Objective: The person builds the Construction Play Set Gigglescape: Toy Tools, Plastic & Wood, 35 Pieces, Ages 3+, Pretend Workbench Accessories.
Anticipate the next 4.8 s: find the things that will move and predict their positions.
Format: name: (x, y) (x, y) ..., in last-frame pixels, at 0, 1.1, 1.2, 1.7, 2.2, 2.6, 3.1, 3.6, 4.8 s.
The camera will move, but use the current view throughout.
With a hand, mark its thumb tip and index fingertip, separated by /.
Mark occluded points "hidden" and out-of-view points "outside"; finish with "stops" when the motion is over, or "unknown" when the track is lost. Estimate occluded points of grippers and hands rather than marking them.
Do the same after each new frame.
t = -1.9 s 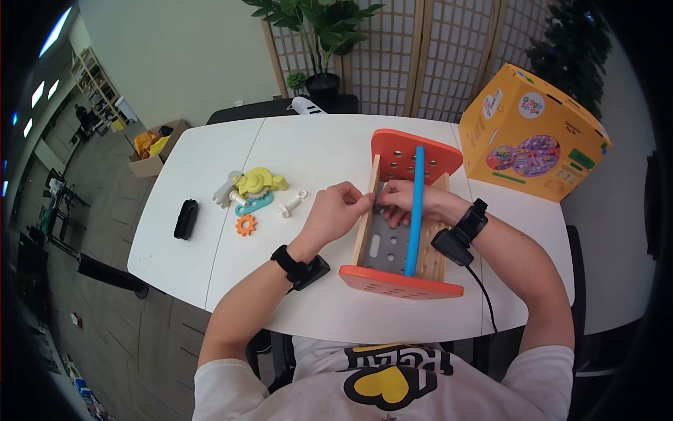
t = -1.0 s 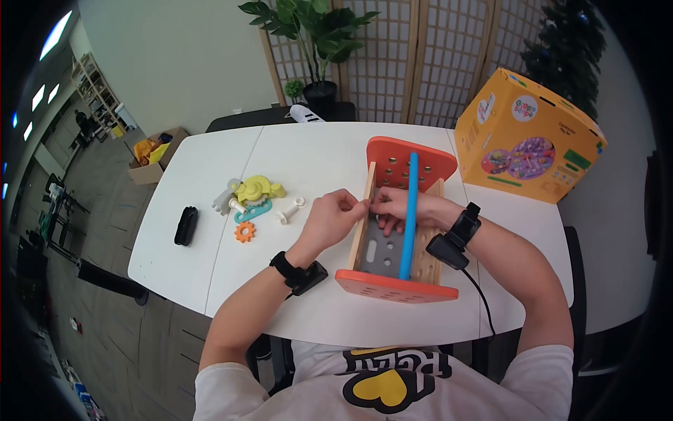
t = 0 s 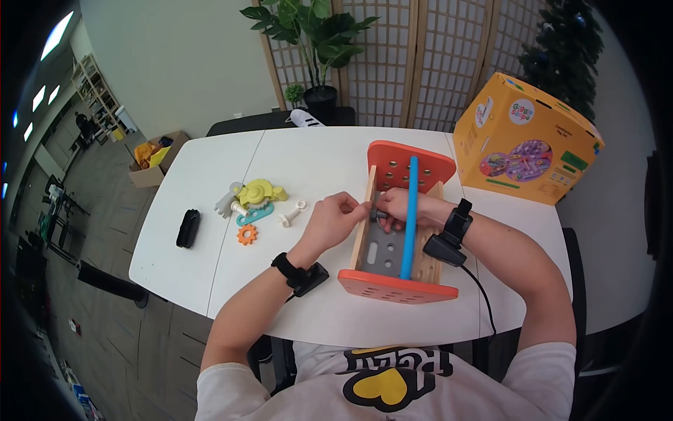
wooden toy toolbox workbench with orange ends: (401, 228) (382, 202) (380, 201) (389, 162) (389, 185) (386, 195) (381, 199) stops
gray toy bolt: (377, 214) hidden hidden (413, 135) (418, 200) (414, 219) stops
gray toy nut: (374, 214) (393, 185) (385, 191) hidden hidden hidden hidden hidden hidden
white toy bolt: (239, 208) (239, 208) (239, 208) (239, 208) (239, 208) (239, 208) (239, 210) (232, 217) (247, 239)
left hand: (366, 206)/(355, 213) (307, 197)/(315, 230) (303, 190)/(321, 224) (300, 168)/(312, 159) (315, 203)/(316, 198) (316, 217)/(321, 211) (230, 210)/(237, 204) (230, 224)/(229, 219) (264, 257)/(239, 229)
right hand: (378, 203)/(378, 219) (436, 140)/(418, 158) (434, 140)/(417, 156) (464, 145)/(451, 144) (440, 217)/(451, 182) (440, 229)/(450, 197) (442, 230)/(448, 215) (275, 273)/(272, 258) (268, 226)/(262, 205)

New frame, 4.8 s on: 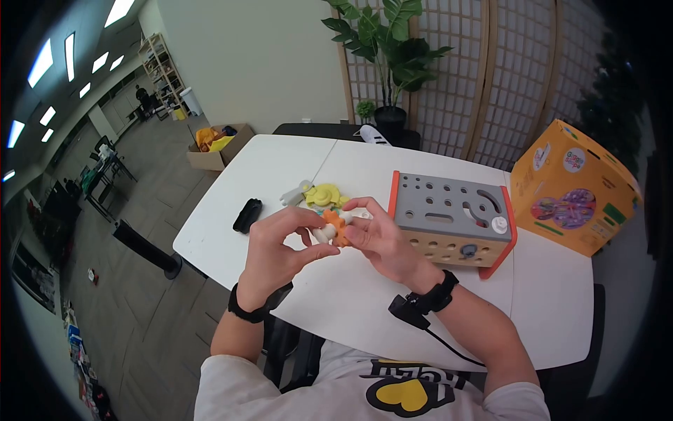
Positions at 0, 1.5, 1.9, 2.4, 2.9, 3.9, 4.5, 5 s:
orange toy gear: (335, 228) (437, 259) (438, 254) (438, 242) (432, 239) (427, 254) (427, 255) (439, 256)
white toy bolt: (325, 234) (435, 256) (434, 259) (435, 247) (431, 249) (426, 262) (428, 263) (443, 263)
yellow and gray toy circular saw: (323, 196) (323, 196) (323, 196) (323, 196) (321, 195) (389, 162) (398, 185) (410, 184)
left hand: (336, 253)/(320, 224) (432, 275)/(447, 220) (432, 266)/(445, 219) (435, 253)/(444, 220) (302, 190)/(311, 174) (394, 167)/(398, 140) (398, 184)/(402, 155) (383, 186)/(385, 156)
right hand: (349, 226)/(343, 207) (438, 270)/(442, 253) (443, 262)/(442, 248) (457, 262)/(455, 243) (492, 228)/(486, 211) (486, 237)/(478, 229) (487, 236)/(480, 229) (496, 228)/(487, 222)

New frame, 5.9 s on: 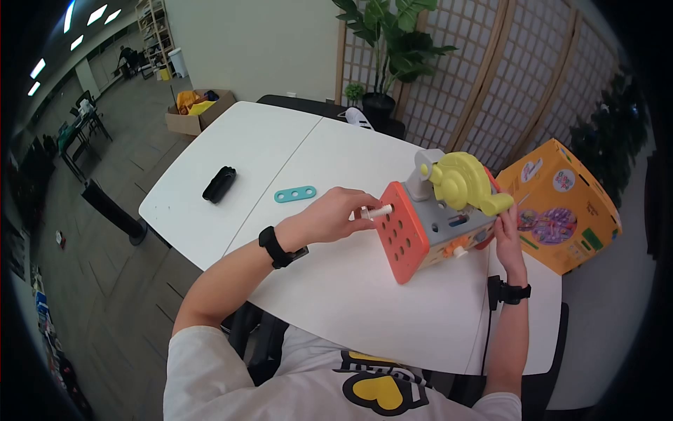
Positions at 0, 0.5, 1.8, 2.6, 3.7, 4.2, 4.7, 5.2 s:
gray toy bolt: (481, 238) (479, 242) (454, 199) stops
orange toy gear: (454, 249) (453, 253) (420, 192) stops
white toy bolt: (460, 253) (457, 257) (423, 184) stops
yellow and gray toy circular saw: (456, 182) (455, 185) (391, 155) stops
white toy bolt: (376, 212) (390, 210) hidden (383, 226) stops
white toy nut: hidden hidden hidden (352, 176) hidden (398, 230) (385, 224) (382, 223)
left hand: (374, 230)/(379, 208) (391, 230)/(384, 207) (367, 205)/(363, 217) (354, 184)/(357, 173) (395, 247)/(413, 226) (354, 182)/(355, 183) (357, 216)/(359, 212) unknown
right hand: (497, 217)/(488, 216) (494, 231)/(493, 212) (498, 213)/(483, 216) (433, 261)/(434, 243) (411, 237)/(416, 219) (402, 238)/(404, 230) (389, 230)/(389, 224) (388, 227)/(386, 219)

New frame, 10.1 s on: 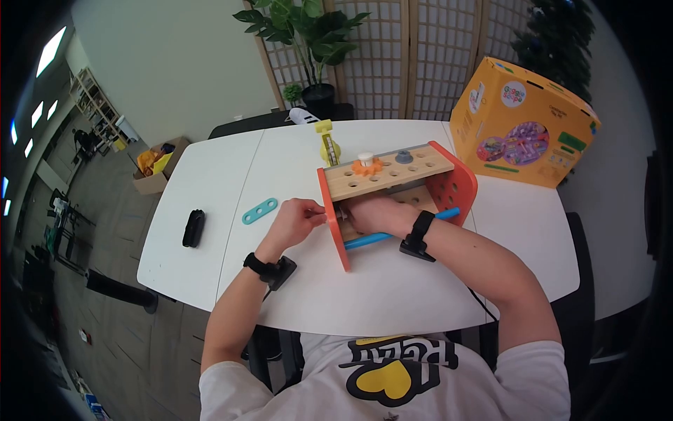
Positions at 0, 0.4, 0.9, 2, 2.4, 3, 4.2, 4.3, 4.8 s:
wooden toy toolbox workbench with orange ends: (394, 196) (394, 196) (394, 196) (394, 196) (394, 196) (394, 196) (393, 198) (394, 198) (389, 180)
yellow and gray toy circular saw: (329, 144) (329, 144) (329, 144) (329, 144) (329, 144) (329, 144) (329, 144) (328, 143) (317, 112)
right hand: (356, 217)/(348, 210) (356, 219)/(346, 210) (353, 215)/(348, 212) (348, 214)/(343, 210) (350, 219)/(342, 209) (347, 221)/(338, 208) (455, 135)/(450, 135) (453, 140)/(449, 148) (453, 156)/(438, 151)

